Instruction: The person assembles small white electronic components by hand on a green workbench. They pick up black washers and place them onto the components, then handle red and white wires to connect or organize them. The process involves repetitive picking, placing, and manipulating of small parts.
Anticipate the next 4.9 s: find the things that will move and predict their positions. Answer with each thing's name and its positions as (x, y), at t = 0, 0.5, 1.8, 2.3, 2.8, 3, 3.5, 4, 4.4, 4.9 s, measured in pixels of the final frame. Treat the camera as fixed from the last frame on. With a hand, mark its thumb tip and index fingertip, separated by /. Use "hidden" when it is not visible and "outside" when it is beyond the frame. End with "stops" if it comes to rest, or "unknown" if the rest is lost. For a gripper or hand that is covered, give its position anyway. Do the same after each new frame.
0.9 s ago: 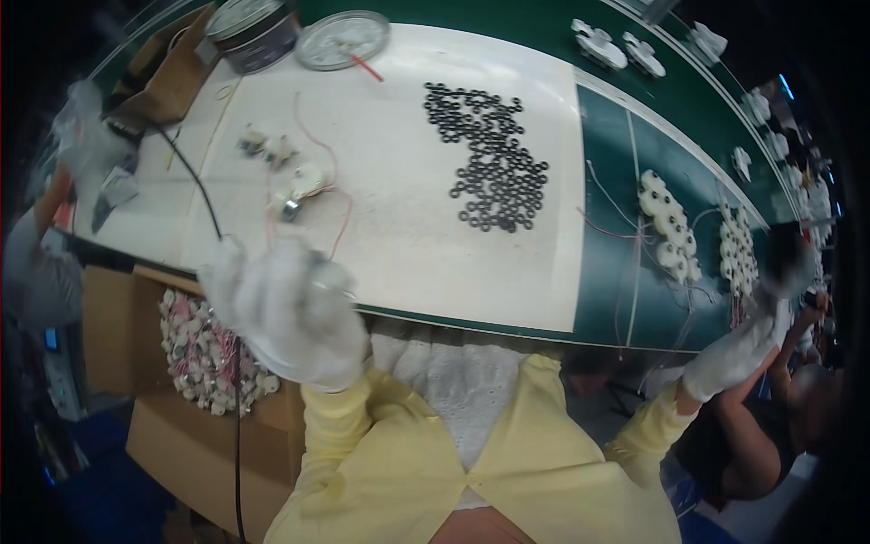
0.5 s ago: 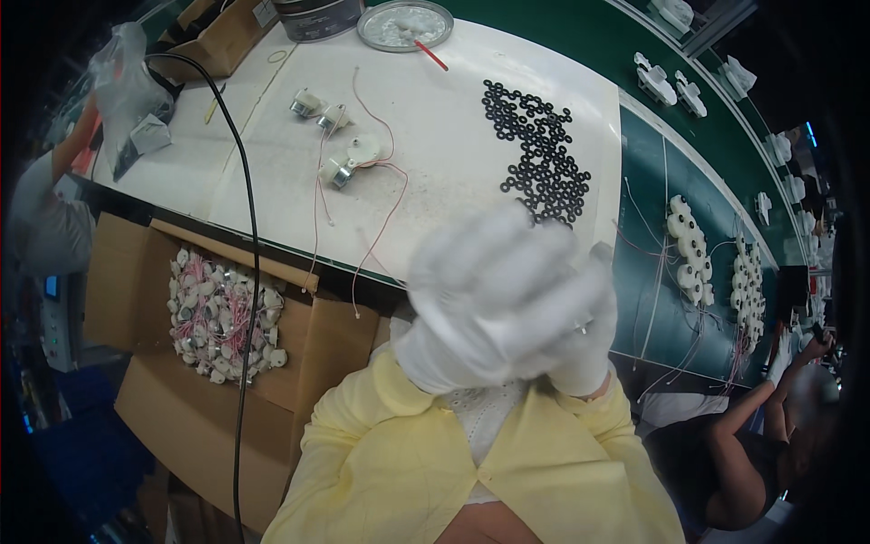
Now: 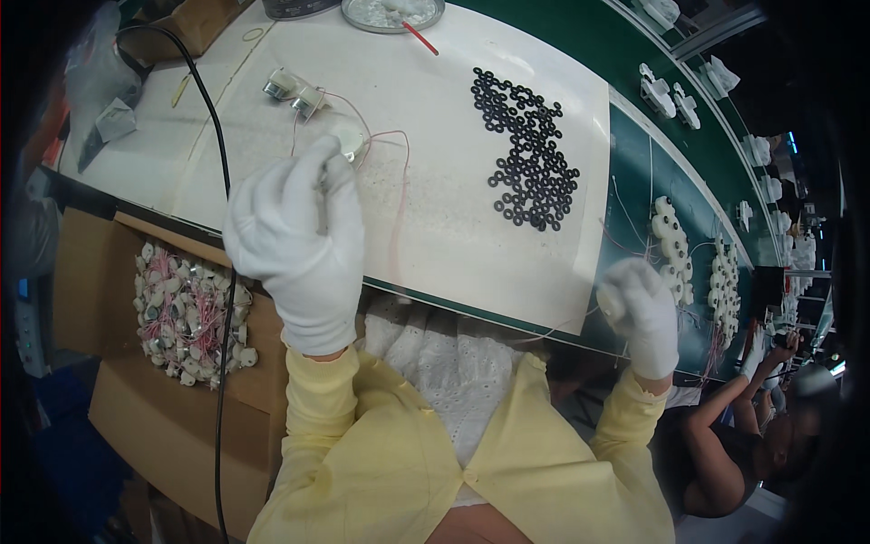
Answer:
white motor component with wires: (610, 303) (578, 242) (593, 262) (590, 265) (608, 255) (619, 241) (607, 230) (600, 262) (597, 255) (604, 263)
small black washer: hidden hidden (580, 238) (597, 231) (597, 231) (597, 231) (597, 231) (597, 242) (597, 250) (598, 261)
white motor component with wires: (326, 164) (337, 168) (350, 165) stops
right hand: (622, 263)/(604, 279) (573, 239)/(579, 214) (587, 279)/(594, 239) (587, 272)/(595, 244) (605, 254)/(606, 234) (620, 241)/(619, 221) (607, 232)/(615, 215) (593, 274)/(608, 255) (589, 266)/(602, 250) (615, 250)/(597, 250)

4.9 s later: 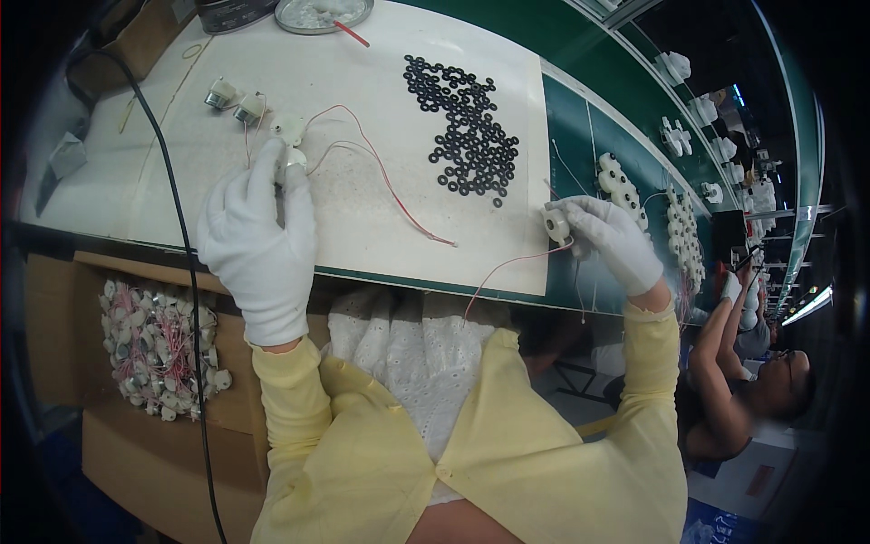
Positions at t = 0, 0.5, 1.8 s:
white motor component with wires: (557, 226) (563, 210) (605, 204)
right hand: (566, 211)/(549, 214) (574, 218)/(564, 199) (595, 204)/(611, 190)

